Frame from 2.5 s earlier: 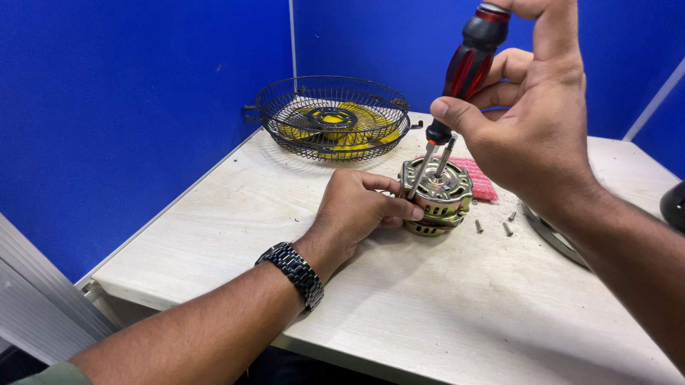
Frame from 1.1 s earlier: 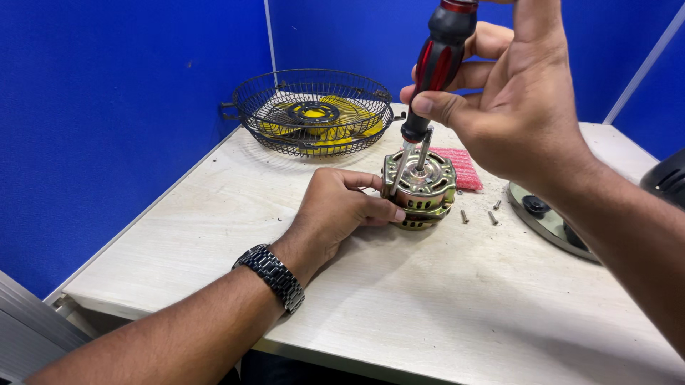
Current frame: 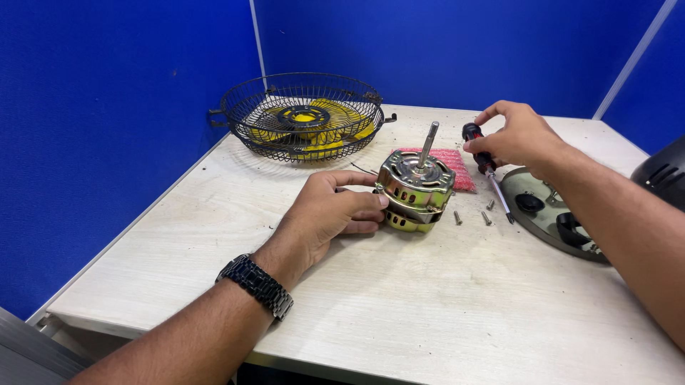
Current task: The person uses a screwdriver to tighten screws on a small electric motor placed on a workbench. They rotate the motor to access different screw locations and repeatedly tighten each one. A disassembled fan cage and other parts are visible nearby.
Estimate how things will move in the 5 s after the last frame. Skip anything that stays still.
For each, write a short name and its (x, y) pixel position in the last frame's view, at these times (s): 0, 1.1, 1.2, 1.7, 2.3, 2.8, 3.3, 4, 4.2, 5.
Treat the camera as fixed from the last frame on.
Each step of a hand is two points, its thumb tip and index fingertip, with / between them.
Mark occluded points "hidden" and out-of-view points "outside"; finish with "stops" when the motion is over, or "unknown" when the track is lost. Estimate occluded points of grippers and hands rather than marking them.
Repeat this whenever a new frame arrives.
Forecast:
red and black screwdriver: (486, 167) (507, 216) stops
small silver screw: (457, 218) hidden hidden hidden (422, 180) (408, 202) (409, 204) (408, 204) (407, 205) hidden
tiny metal nut: (454, 194) hidden hidden hidden hidden hidden hidden (451, 196) (449, 196) (445, 148)
left hand: (383, 200)/(381, 183) (399, 211)/(382, 173) (396, 208)/(379, 170) (402, 235)/(377, 143) (403, 231)/(394, 149) (400, 224)/(383, 149) (399, 224)/(382, 156) (402, 228)/(383, 157) (404, 237)/(383, 155) (393, 191)/(387, 170)
right hand: (471, 148)/(479, 127) (457, 232)/(459, 220) (450, 227)/(454, 213) (451, 222)/(455, 216) (436, 178)/(419, 168) (411, 196)/(410, 189) (415, 205)/(398, 190) (455, 200)/(456, 190) (450, 198)/(453, 190) (456, 149)/(448, 138)

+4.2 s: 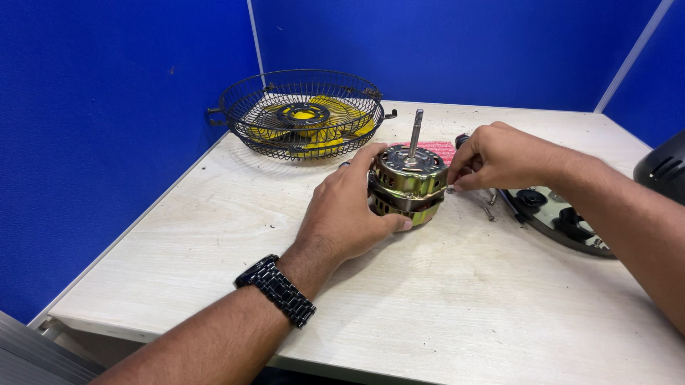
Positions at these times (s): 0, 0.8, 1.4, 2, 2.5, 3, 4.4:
tiny metal nut: (451, 189) (447, 140) (411, 171) hidden hidden hidden hidden
left hand: (407, 230)/(384, 148) (396, 183)/(390, 162) (405, 178)/(408, 174) (395, 220)/(388, 211) (393, 213)/(367, 203) (393, 214)/(374, 204) (395, 221)/(392, 212)
right hand: (451, 191)/(455, 183) (458, 140)/(450, 130) (411, 175)/(420, 166) (435, 151)/(437, 118) (425, 175)/(412, 129) (424, 174)/(414, 130) (423, 175)/(416, 135)

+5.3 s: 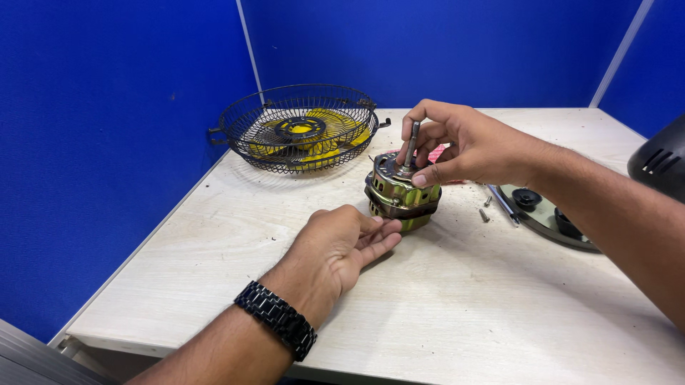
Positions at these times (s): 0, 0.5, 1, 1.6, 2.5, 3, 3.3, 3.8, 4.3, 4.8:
brass-colored electric motor: (404, 191) (402, 188) (401, 189) (401, 189) (397, 187) (396, 185) stops
red and black screwdriver: (497, 192) (497, 192) (497, 192) (497, 192) (472, 173) (482, 139) (461, 86) (406, 100) (403, 104) (395, 105)
left hand: (378, 222)/(382, 217) (375, 221)/(381, 219) (372, 206)/(374, 208) (379, 158)/(371, 186) (382, 173)/(347, 173) (380, 169)/(378, 186) stops
right hand: (413, 181)/(403, 142) (412, 180)/(404, 140) (413, 179)/(403, 140) (412, 181)/(400, 142) (460, 167)/(460, 139) (474, 132)/(476, 106) (464, 58)/(453, 23) (408, 95)/outside (401, 105)/outside (396, 105)/outside

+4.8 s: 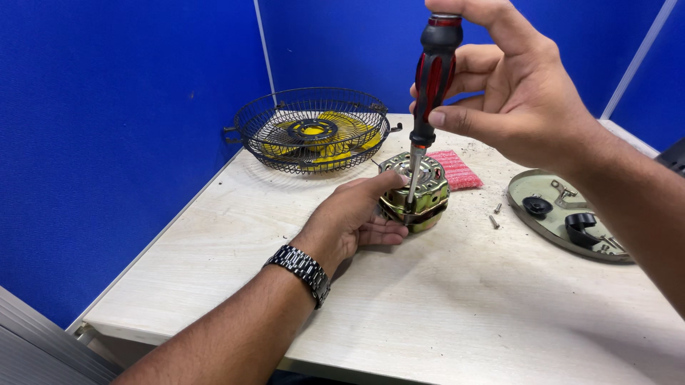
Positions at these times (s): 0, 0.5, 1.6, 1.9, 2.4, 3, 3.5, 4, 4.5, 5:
right hand: (426, 116)/(432, 7) (422, 114)/(437, 15) (415, 110)/(436, 8) (423, 109)/(436, 12) (424, 105)/(439, 13) (429, 99)/(449, 15) (431, 98)/(446, 17) (425, 101)/(441, 15) (432, 92)/(459, 15) (438, 87)/(474, 19)

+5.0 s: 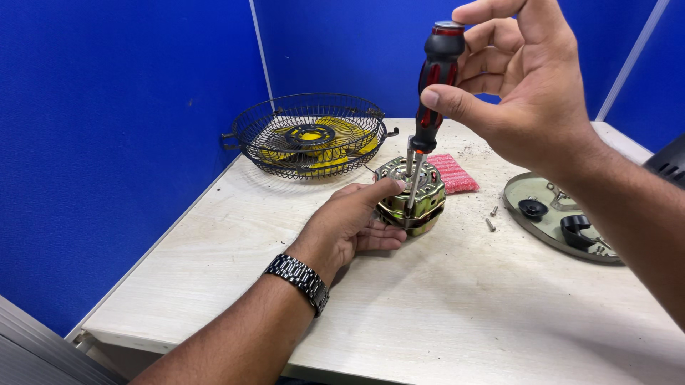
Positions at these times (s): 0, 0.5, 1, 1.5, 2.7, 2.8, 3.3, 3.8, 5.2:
right hand: (435, 92)/(469, 25) (435, 96)/(469, 23) (431, 101)/(467, 26) (431, 107)/(458, 24) (416, 104)/(443, 30) (419, 103)/(449, 32) (423, 114)/(434, 34) (410, 117)/(439, 30) (423, 114)/(422, 26)

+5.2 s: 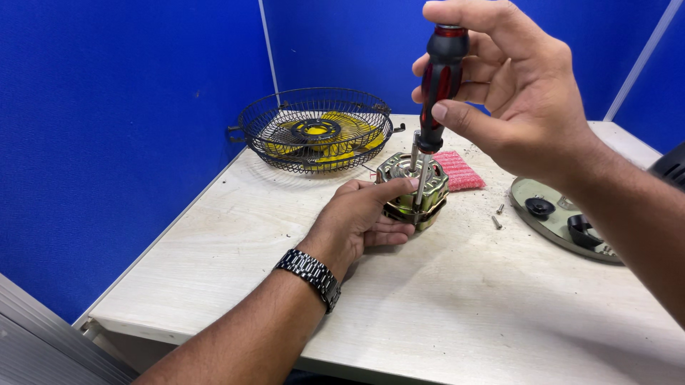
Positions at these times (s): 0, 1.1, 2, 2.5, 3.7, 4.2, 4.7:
left hand: (415, 180)/(401, 194) (415, 182)/(387, 187) (411, 180)/(387, 188) (411, 179)/(410, 201) (411, 183)/(406, 199) stops
right hand: (431, 110)/(432, 20) (421, 112)/(433, 19) (425, 111)/(444, 18) (434, 112)/(447, 16) (438, 84)/(434, 4) (424, 88)/(440, 12) (435, 107)/(436, 15)

